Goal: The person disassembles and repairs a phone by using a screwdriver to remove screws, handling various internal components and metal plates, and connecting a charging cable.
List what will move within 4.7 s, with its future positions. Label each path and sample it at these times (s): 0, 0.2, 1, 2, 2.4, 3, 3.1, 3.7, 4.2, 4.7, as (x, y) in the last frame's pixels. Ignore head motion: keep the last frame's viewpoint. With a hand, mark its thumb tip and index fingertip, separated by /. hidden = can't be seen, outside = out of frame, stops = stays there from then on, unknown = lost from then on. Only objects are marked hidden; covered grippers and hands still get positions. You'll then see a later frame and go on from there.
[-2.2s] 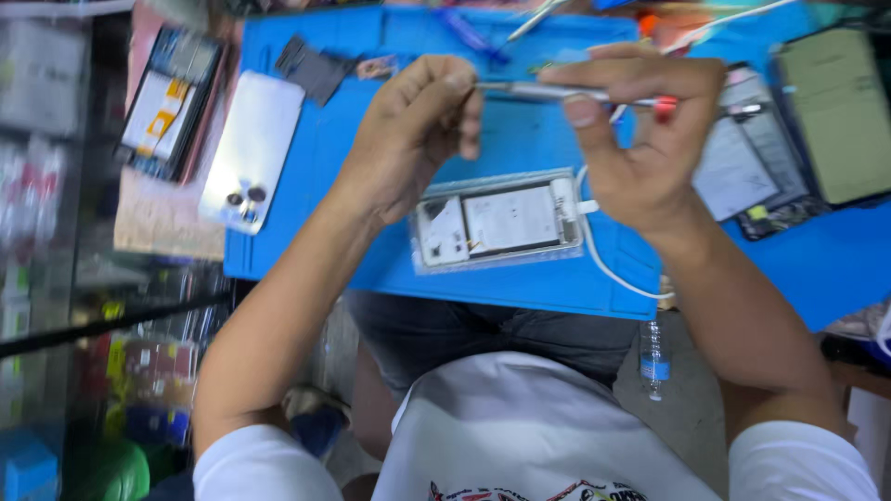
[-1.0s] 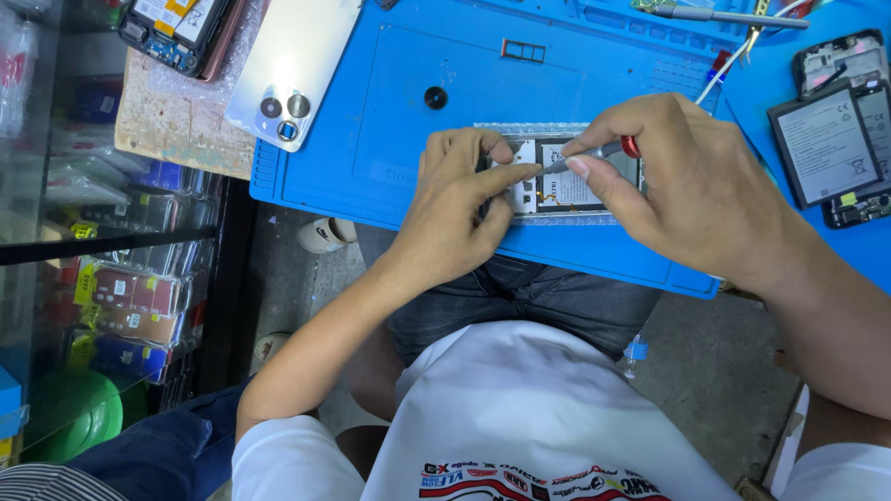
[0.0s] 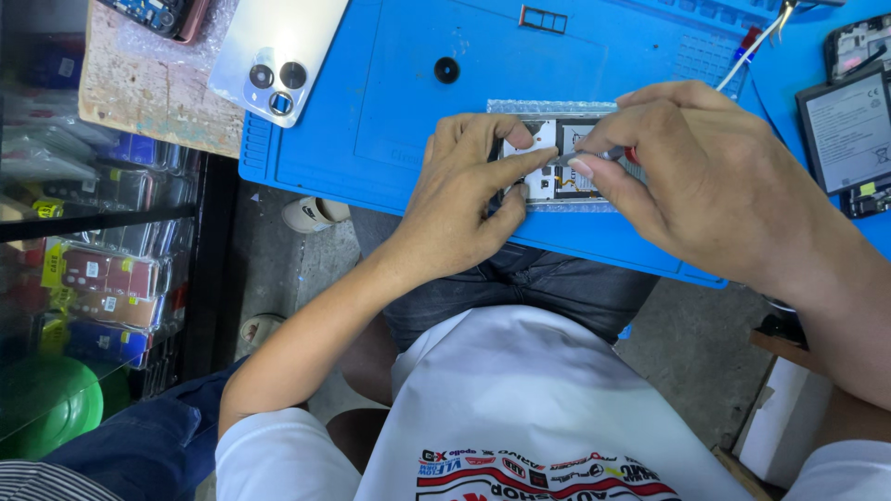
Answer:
silver precision screwdriver with red cap: (596, 156) (625, 143) (641, 140) (638, 141) (641, 138) (640, 142) (640, 142) (642, 142) (651, 149) (594, 153)
left hand: (515, 195)/(551, 152) (519, 194)/(545, 126) (531, 214)/(537, 141) (531, 214)/(537, 141) (531, 214)/(536, 141) (530, 215)/(535, 143) (530, 215)/(536, 143) (533, 212)/(540, 157) (535, 214)/(544, 173) (533, 218)/(515, 108)
right hand: (580, 172)/(612, 131) (618, 162)/(658, 111) (653, 129)/(694, 110) (653, 127)/(695, 112) (653, 130)/(695, 112) (653, 130)/(695, 113) (653, 130)/(694, 113) (654, 135)/(696, 116) (648, 147)/(705, 124) (582, 176)/(600, 140)

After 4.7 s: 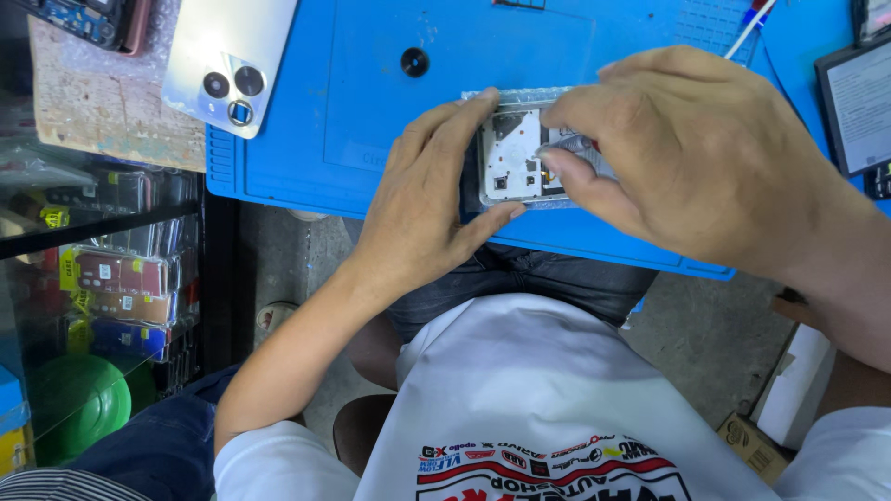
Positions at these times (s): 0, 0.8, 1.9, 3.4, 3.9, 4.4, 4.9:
silver precision screwdriver with red cap: (574, 146) (623, 149) hidden (566, 146) (571, 119) (740, 19) (717, 53)
left hand: (518, 211)/(488, 94) outside outside unknown
right hand: (563, 172)/(578, 133) (586, 183)/(635, 131) (585, 181)/(614, 130) (541, 175)/(573, 119) (538, 146)/(577, 92) (665, 57)/outside (674, 66)/(798, 27)

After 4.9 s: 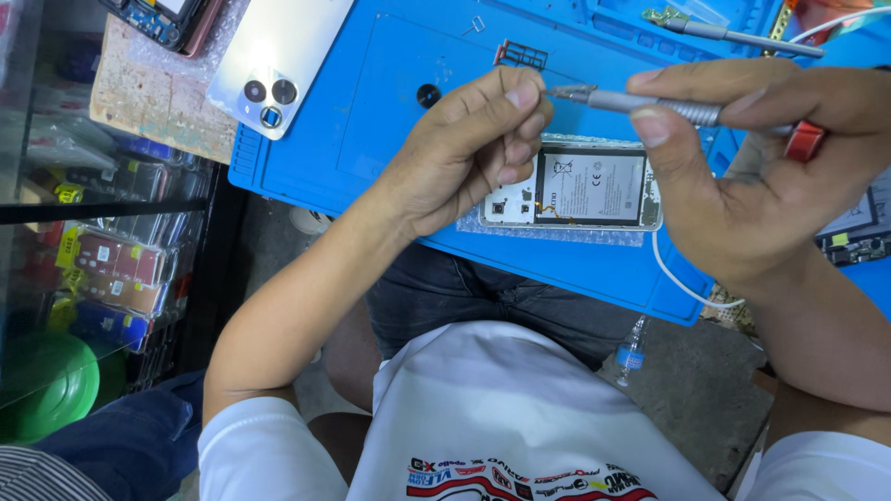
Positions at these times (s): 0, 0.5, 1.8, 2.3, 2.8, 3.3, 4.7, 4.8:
silver precision screwdriver with red cap: (682, 113) (695, 122) (635, 143) (622, 156) (606, 144) (598, 152) (514, 80) (514, 80)
left hand: (524, 83)/(536, 105) (520, 116)/(530, 124) (515, 110)/(533, 128) (532, 119)/(541, 140) (542, 119)/(550, 134) (508, 107)/(516, 123) (425, 91)/(445, 114) (436, 94)/(454, 115)
right hand: (650, 121)/(739, 98) (651, 134)/(759, 100) (583, 137)/(598, 108) (564, 149)/(570, 130) (559, 124)/(584, 118) (563, 138)/(590, 132) outside outside

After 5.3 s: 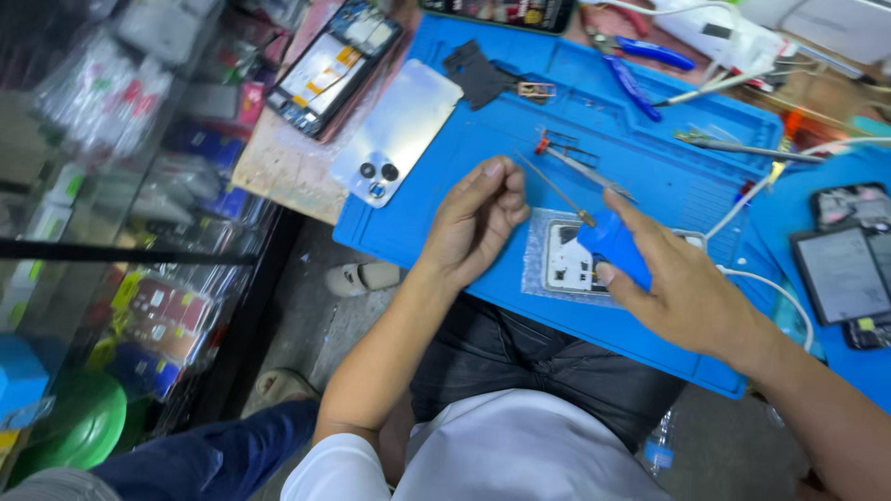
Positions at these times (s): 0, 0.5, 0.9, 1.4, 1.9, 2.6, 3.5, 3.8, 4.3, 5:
blue-handled soldering iron: (613, 245) (600, 238) (597, 236) (596, 238) (596, 237) (599, 241) (862, 79) (809, 111) stops
left hand: (493, 165)/(510, 170) (487, 156)/(509, 163) (488, 156)/(509, 158) (486, 154)/(504, 160) (486, 155)/(502, 160) (490, 158)/(506, 161) (517, 167)/(527, 179) (560, 188)/(565, 185) (565, 194)/(579, 199) (586, 200)/(599, 202)
right hand: (613, 268)/(624, 184) (596, 267)/(604, 194) (594, 264)/(597, 191) (594, 264)/(597, 194) (594, 265)/(597, 193) (596, 270)/(598, 199) (841, 103)/(881, 83) (598, 204)/(598, 181) (587, 197)/(590, 186) (601, 204)/(614, 198)

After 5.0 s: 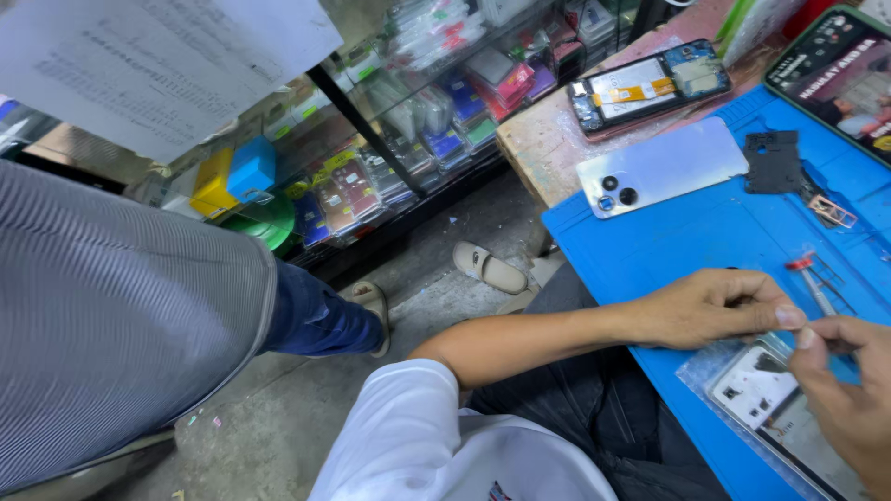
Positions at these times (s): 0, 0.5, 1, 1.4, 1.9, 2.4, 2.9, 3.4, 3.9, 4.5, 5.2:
silver precision screwdriver with red cap: (819, 291) (819, 291) (822, 295) outside outside outside outside outside outside outside outside
left hand: (785, 311)/(788, 321) (768, 302)/(760, 307) (743, 251)/(749, 260) (768, 277)/(758, 287) (759, 289)/(797, 276) (757, 281)/(761, 273) (777, 373)/(796, 359) (781, 363)/(790, 353) (752, 368)/(792, 357) (753, 374)/(783, 362) (757, 386)/(788, 366)
right hand: (789, 325)/(805, 327) (801, 321)/(831, 325) (804, 296)/(838, 294) outside outside outside outside outside outside outside (862, 377)/outside

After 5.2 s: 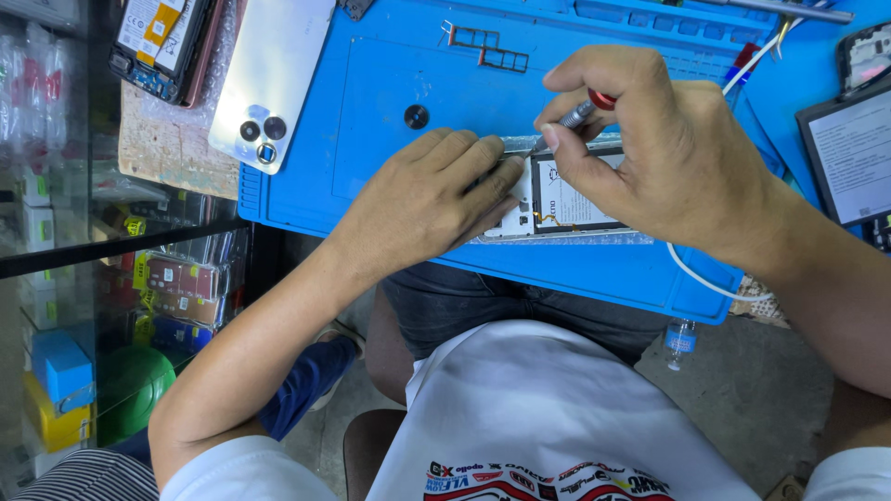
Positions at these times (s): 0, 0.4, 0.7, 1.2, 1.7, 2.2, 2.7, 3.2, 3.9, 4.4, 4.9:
silver precision screwdriver with red cap: (571, 122) (561, 128) (539, 141) (518, 140) (544, 118) (548, 140) hidden hidden (562, 112) (537, 130) (523, 150)
left hand: (512, 203)/(514, 164) (520, 228)/(511, 166) (515, 246)/(495, 149) (511, 242)/(452, 111) (506, 246)/(451, 112) (482, 168)/(464, 86) outside outside (396, 83)/(419, 93) (423, 115)/(452, 124) (411, 122)/(443, 131)
right hand: (549, 132)/(577, 68) (540, 149)/(559, 89) (540, 156)/(530, 102) (509, 156)/(499, 102) (519, 142)/(544, 74) (514, 154)/(557, 107) (499, 158)/(502, 94) (520, 135)/(497, 61) (521, 116)/(618, 96) (519, 133)/(580, 125) (505, 140)/(568, 153)

